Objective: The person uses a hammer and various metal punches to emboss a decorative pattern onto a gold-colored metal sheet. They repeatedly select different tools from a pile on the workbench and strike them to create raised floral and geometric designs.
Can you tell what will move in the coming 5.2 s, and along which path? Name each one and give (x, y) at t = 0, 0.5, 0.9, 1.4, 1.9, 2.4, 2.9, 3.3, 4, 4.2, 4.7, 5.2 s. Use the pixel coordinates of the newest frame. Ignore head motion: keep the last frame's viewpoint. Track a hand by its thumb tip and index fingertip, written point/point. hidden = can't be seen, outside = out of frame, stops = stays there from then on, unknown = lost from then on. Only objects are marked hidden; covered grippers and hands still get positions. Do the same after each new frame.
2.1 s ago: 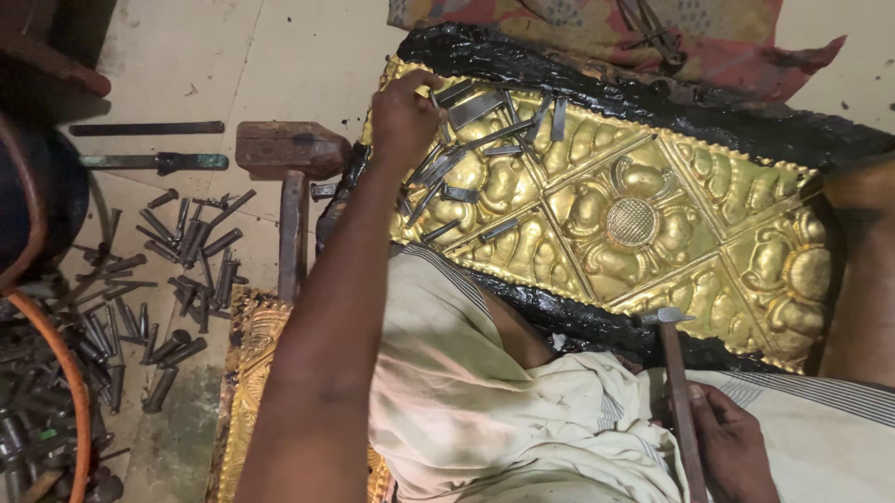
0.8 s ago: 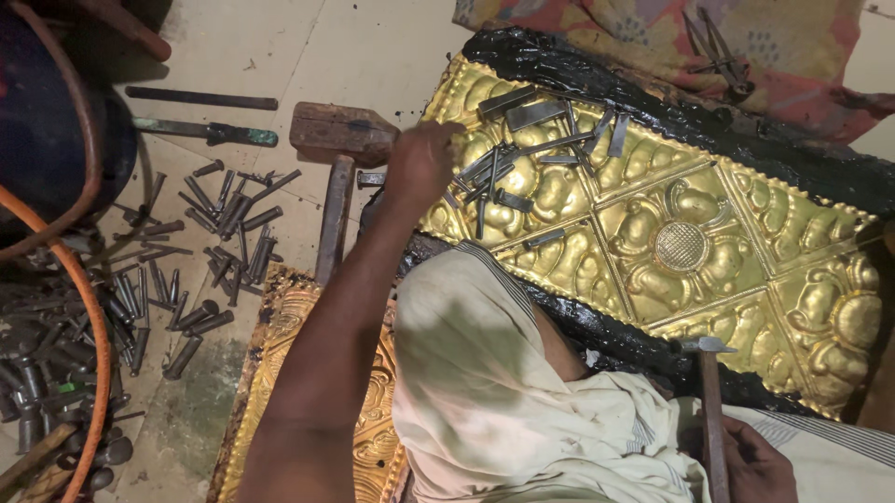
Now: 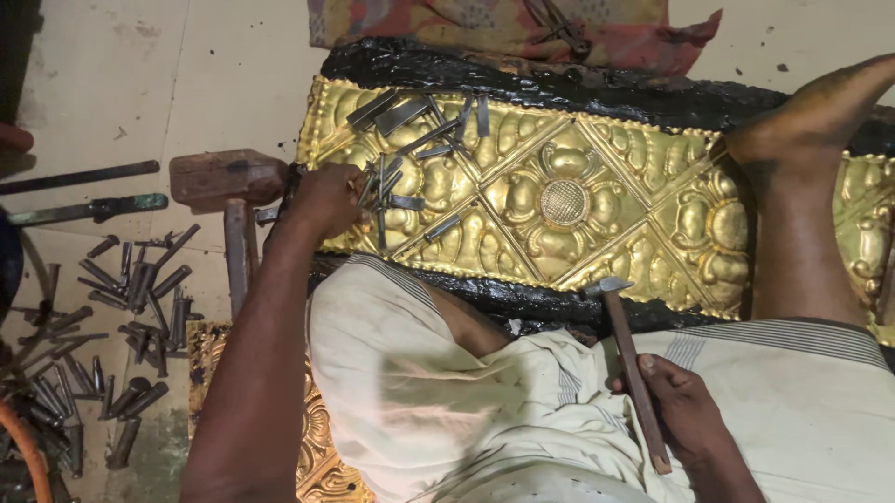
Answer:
small wooden-handled hammer: (629, 361) (637, 344) (656, 260) (611, 242) (604, 239) (605, 241) (605, 234) (597, 232) (578, 226) (577, 223) (577, 220) (641, 202)
round steel punch: (366, 184) (506, 146) (528, 179) (533, 182) (536, 186) (538, 183) (536, 185) (531, 184) (526, 187) (525, 185) (519, 181) (519, 166)
left hand: (368, 214)/(358, 188) (525, 148)/(523, 141) (534, 177)/(536, 174) (533, 180)/(540, 174) (525, 182)/(538, 173) (524, 191)/(538, 174) (523, 186)/(536, 170) (525, 186)/(536, 170) (523, 184)/(533, 164) (518, 188)/(529, 167) (513, 182)/(523, 163) (524, 167)/(523, 161)
right hand: (643, 361)/(620, 375) (632, 383)/(631, 363) (646, 311)/(668, 272) (619, 310)/(628, 257) (611, 299)/(617, 252) (614, 299)/(620, 254) (612, 290)/(619, 248) (606, 290)/(609, 242) (597, 293)/(591, 241) (596, 291)/(590, 239) (597, 288)/(592, 235) (635, 251)/(660, 193)

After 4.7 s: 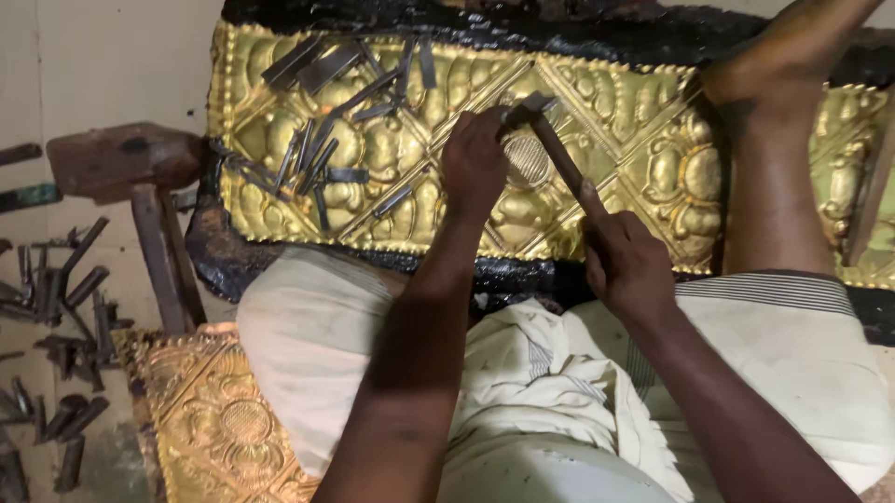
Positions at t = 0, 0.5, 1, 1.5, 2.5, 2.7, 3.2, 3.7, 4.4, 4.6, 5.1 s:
small wooden-handled hammer: (571, 173) (650, 153) (597, 154) (588, 159) (577, 151) (570, 151) (568, 143) (573, 140) (610, 135) (626, 113) (596, 110)
round steel punch: (501, 129) (501, 111) (508, 118) (508, 121) (501, 119) (502, 122) (499, 113) (501, 111) (484, 88) (494, 94) (508, 102)
left hand: (494, 130)/(505, 107) (507, 113)/(505, 105) (504, 126)/(511, 108) (502, 125)/(511, 104) (495, 126)/(506, 108) (501, 124)/(503, 107) (498, 117)/(502, 102) (498, 116)/(503, 99) (496, 87)/(496, 90) (498, 101)/(501, 100) (506, 111)/(506, 102)
right hand: (591, 246)/(590, 190) (640, 207)/(674, 142) (611, 217)/(616, 160) (605, 228)/(603, 168) (594, 216)/(592, 157) (590, 220)/(584, 159) (590, 212)/(584, 151) (592, 207)/(588, 146) (613, 204)/(636, 147) (613, 184)/(650, 112) (611, 190)/(620, 122)

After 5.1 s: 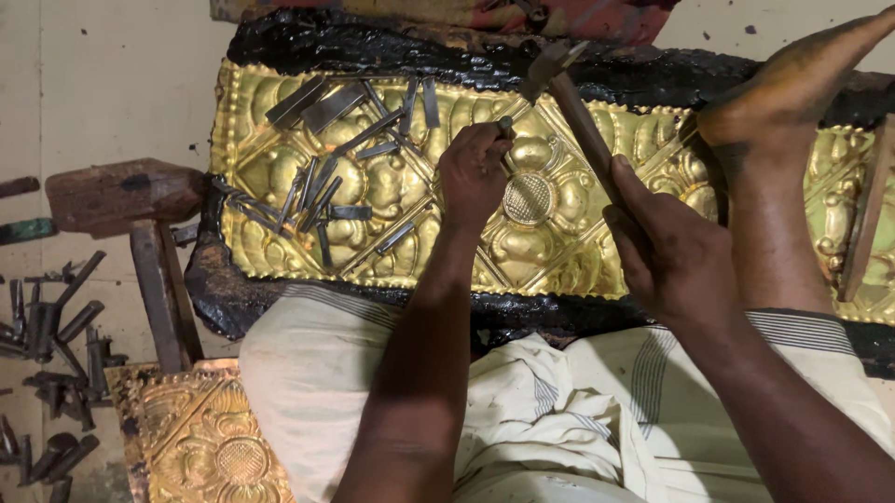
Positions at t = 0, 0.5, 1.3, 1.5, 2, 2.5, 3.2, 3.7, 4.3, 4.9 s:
small wooden-handled hammer: (594, 147) (563, 170) (563, 165) (560, 166) (555, 164) (543, 154) (553, 142) (604, 143) (577, 127) (563, 96)
round steel punch: (503, 131) (498, 140) (495, 139) (493, 142) (492, 139) (492, 129) (494, 112) (448, 97) (498, 99) (496, 104)
left hand: (501, 140)/(502, 131) (491, 144)/(501, 131) (485, 139)/(501, 125) (484, 142)/(494, 128) (488, 136)/(491, 124) (482, 135)/(493, 117) (484, 126)/(488, 113) (476, 103)/(477, 101) (496, 113)/(497, 109) (494, 111)/(499, 102)
right hand: (609, 222)/(619, 160) (590, 248)/(584, 180) (585, 234)/(582, 175) (585, 237)/(576, 177) (580, 238)/(569, 177) (572, 230)/(565, 166) (573, 210)/(567, 157) (600, 212)/(631, 164) (590, 190)/(600, 130) (584, 172)/(570, 99)

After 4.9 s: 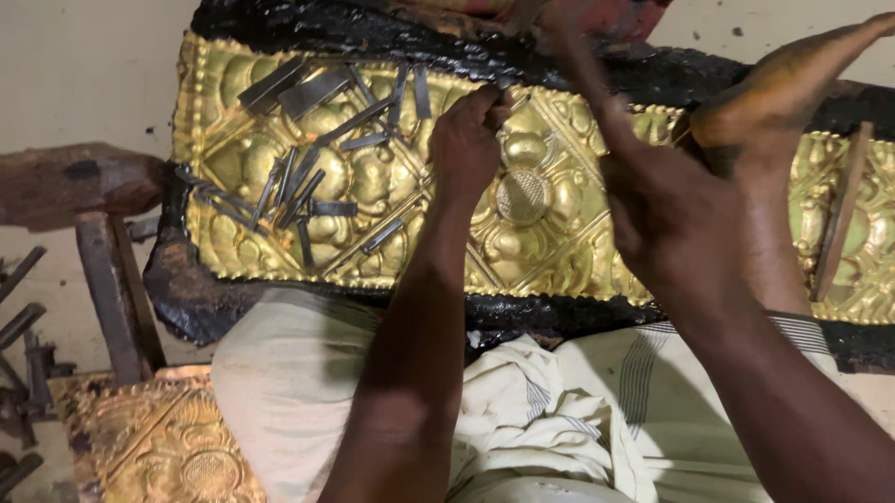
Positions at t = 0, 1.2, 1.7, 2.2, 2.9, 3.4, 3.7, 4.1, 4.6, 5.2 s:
small wooden-handled hammer: (598, 101) (570, 135) (584, 140) (590, 136) (617, 139) (606, 305) (597, 314) (694, 225) (726, 143) (733, 144)
round steel punch: (502, 96) (501, 102) (499, 104) (498, 106) (489, 105) (438, 92) (535, 105) (576, 109) stops
left hand: (498, 104)/(505, 95) (492, 115)/(498, 109) (489, 117)/(495, 111) (482, 124)/(492, 112) (491, 106)/(491, 103) (459, 92)/(453, 88) (548, 110)/(544, 110) (578, 116)/(576, 100) (577, 116)/(571, 98) (569, 120)/(572, 101)
right hand: (609, 182)/(612, 106) (590, 210)/(583, 143) (595, 208)/(592, 142) (601, 207)/(606, 146) (624, 208)/(637, 150) (618, 346)/(611, 312) (605, 350)/(602, 316) (685, 278)/(710, 234) (700, 205)/(726, 156) (699, 217)/(733, 166)

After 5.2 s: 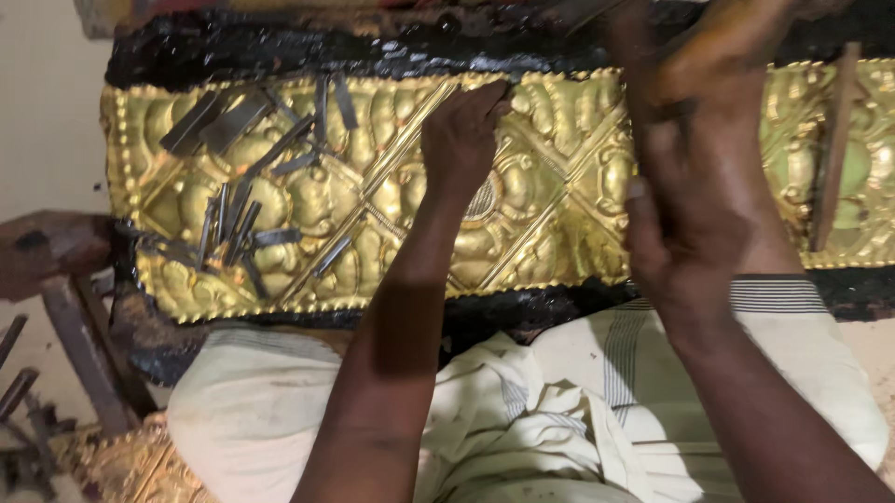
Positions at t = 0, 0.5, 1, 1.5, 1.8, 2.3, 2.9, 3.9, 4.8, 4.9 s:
small wooden-handled hammer: (645, 112) (643, 124) (639, 137) (627, 149) (614, 149) (611, 159) (611, 146) (574, 168) (611, 168) (566, 173)
round steel punch: (509, 91) (511, 89) (511, 99) (512, 103) (515, 100) (494, 108) (511, 105) (507, 117) (509, 118) (501, 124)
left hand: (500, 108)/(498, 88) (499, 107)/(499, 87) (502, 109)/(503, 91) (503, 110)/(503, 93) (499, 116)/(494, 107) (481, 115)/(490, 93) (487, 114)/(503, 95) (490, 114)/(503, 102) (477, 138)/(498, 111) (482, 131)/(501, 112)
right hand: (626, 192)/(649, 135) (619, 199)/(637, 155) (614, 203)/(631, 159) (608, 211)/(619, 171) (610, 211)/(626, 173) (600, 214)/(629, 159) (598, 211)/(617, 156) (590, 227)/(608, 176) (590, 227)/(607, 179) (583, 232)/(593, 181)

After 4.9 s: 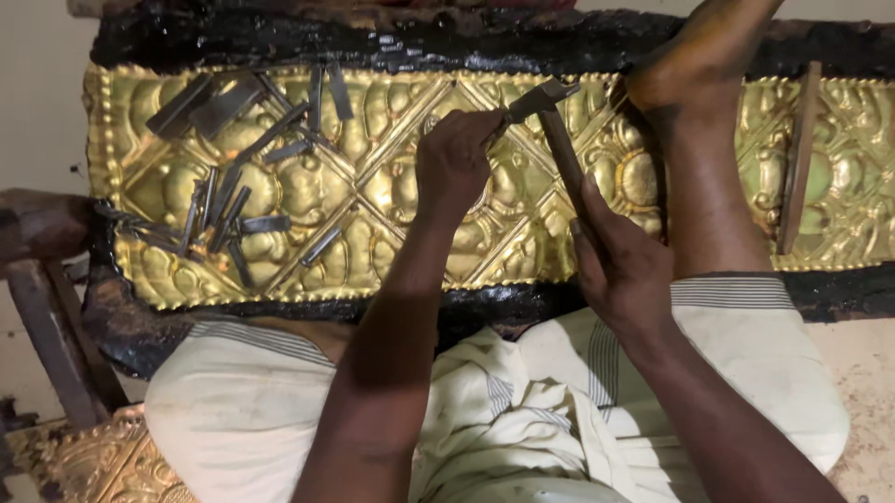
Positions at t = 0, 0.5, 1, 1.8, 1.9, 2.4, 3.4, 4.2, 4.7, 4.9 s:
small wooden-handled hammer: (569, 170) (558, 181) (610, 183) (564, 170) (570, 176) (599, 185) (585, 183) (573, 184) (612, 179) (587, 180)
round steel punch: (501, 122) (492, 129) (477, 125) (492, 121) (494, 120) (498, 118) (487, 124) (489, 127) (450, 116) (466, 128)
left hand: (481, 128)/(501, 109) (476, 129)/(494, 115) (476, 124)/(480, 111) (477, 124)/(489, 107) (474, 124)/(488, 107) (475, 134)/(485, 113) (474, 125)/(484, 114) (475, 134)/(481, 122) (453, 126)/(457, 111) (459, 128)/(468, 112)
right hand: (582, 230)/(597, 179) (575, 239)/(588, 187) (596, 232)/(621, 182) (588, 226)/(590, 178) (584, 229)/(586, 179) (597, 232)/(596, 186) (581, 232)/(576, 182) (580, 227)/(583, 183) (602, 224)/(623, 175) (588, 223)/(604, 177)

